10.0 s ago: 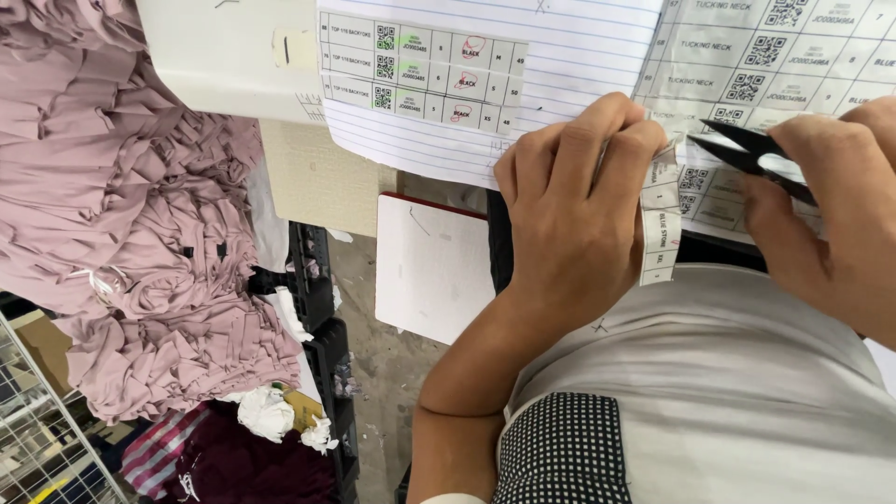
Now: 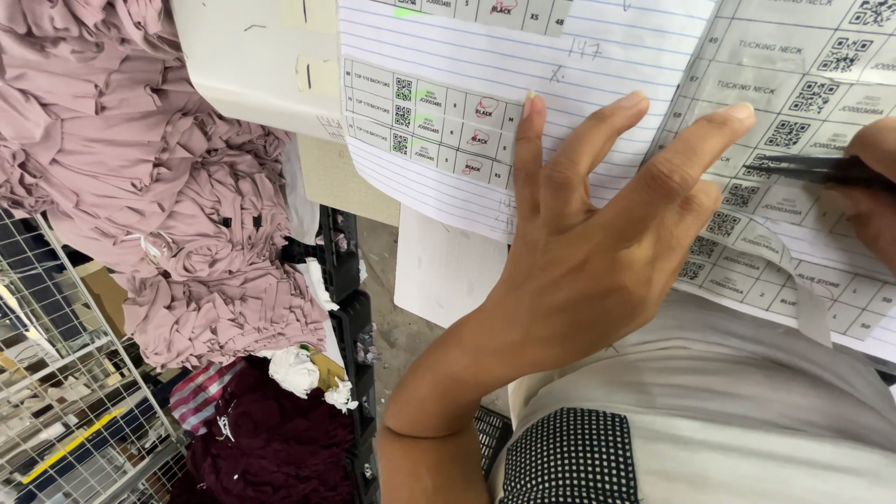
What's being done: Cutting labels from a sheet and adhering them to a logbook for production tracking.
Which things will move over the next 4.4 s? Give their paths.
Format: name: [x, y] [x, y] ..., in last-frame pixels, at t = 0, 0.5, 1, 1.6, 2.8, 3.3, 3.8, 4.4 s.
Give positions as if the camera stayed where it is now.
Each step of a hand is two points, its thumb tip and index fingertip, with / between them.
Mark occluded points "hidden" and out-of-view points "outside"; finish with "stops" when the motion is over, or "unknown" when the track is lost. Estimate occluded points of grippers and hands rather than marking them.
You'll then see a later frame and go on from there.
black thread snips: hidden [822, 170] [825, 168] [825, 168] [810, 173] [815, 179] [819, 179] [808, 185]
paper label strip: [781, 263] [752, 261] [772, 260] [767, 264] [716, 272] [775, 276] [787, 282] [660, 319]
left hand: [711, 184]/[736, 134] [713, 165]/[735, 135] [715, 186]/[725, 168] [717, 168]/[735, 143] [700, 188]/[681, 235] [721, 184]/[725, 191] [727, 193]/[704, 233] [688, 201]/[690, 232]

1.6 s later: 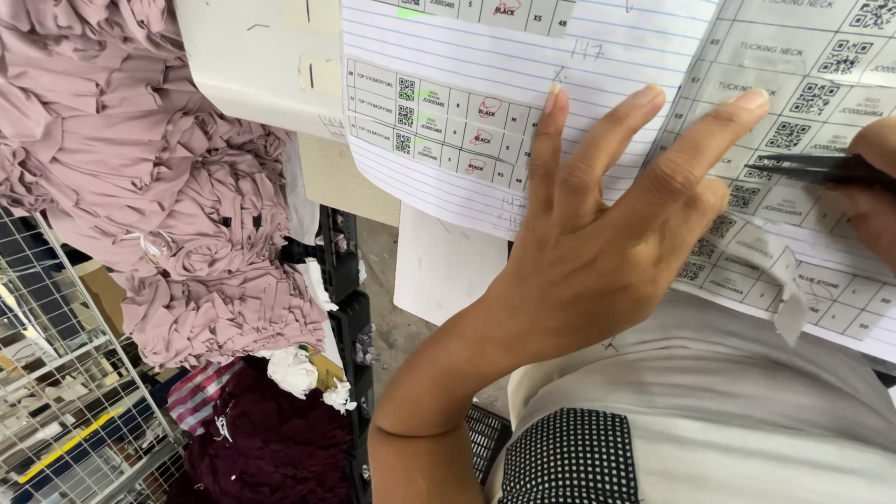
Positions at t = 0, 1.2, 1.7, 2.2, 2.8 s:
black thread snips: [826, 168] [812, 173] [816, 180] [820, 179] [809, 185]
paper label strip: [770, 262] [718, 270] [778, 274] [790, 280] [663, 317]
left hand: [720, 166]/[738, 140] [703, 186]/[683, 233] [724, 182]/[728, 189] [730, 191]/[707, 230] [691, 199]/[693, 230]
right hand: [805, 174]/[798, 149] [821, 188]/[813, 177] [821, 196]/[833, 195] [828, 184]/[822, 180] [825, 196]/[824, 193]

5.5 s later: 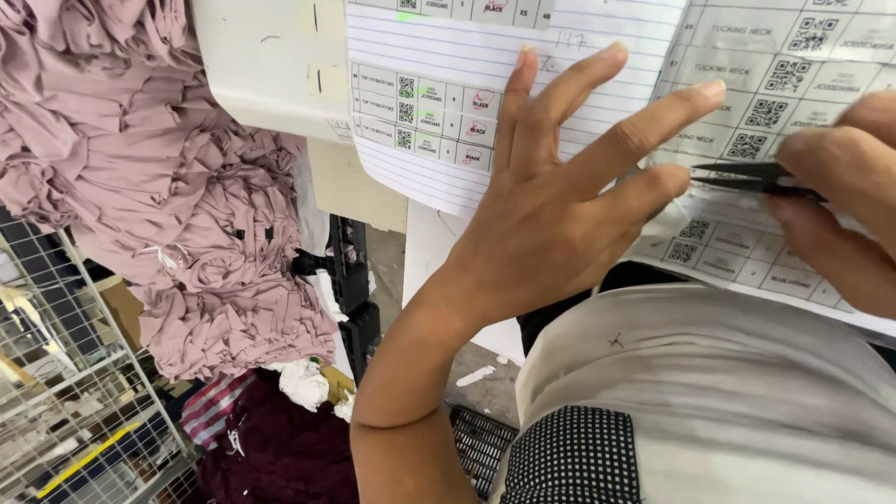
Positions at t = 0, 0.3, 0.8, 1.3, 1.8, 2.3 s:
black thread snips: [763, 178] [765, 168] [762, 174] [760, 193] [757, 194] [747, 199]
left hand: [674, 182]/[664, 191] [698, 142]/[747, 98] [691, 149]/[735, 125] [692, 146]/[677, 185] [693, 155]/[677, 184] [674, 180]/[640, 222]
right hand: [780, 189]/[791, 157] [777, 191]/[783, 141] [774, 188]/[779, 143] [782, 202]/[782, 172] [773, 203]/[776, 171] [761, 206]/[766, 185]

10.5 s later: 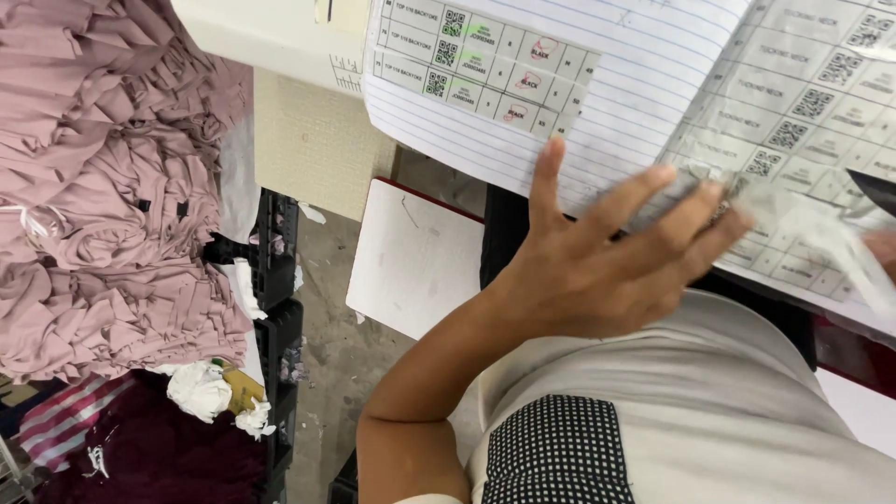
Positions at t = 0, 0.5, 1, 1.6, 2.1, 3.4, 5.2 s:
black thread snips: hidden [880, 151] [838, 196] [712, 254] [707, 256] [752, 272] [815, 186]
paper label strip: [819, 231] [737, 99] [779, 113] [773, 162] [784, 168] [748, 217] [708, 296]
left hand: [697, 236]/[740, 211] [717, 179]/[770, 153] [695, 168]/[784, 142] [726, 198]/[771, 149] [697, 188]/[762, 164] [719, 297]/[734, 277] [696, 188]/[714, 211]

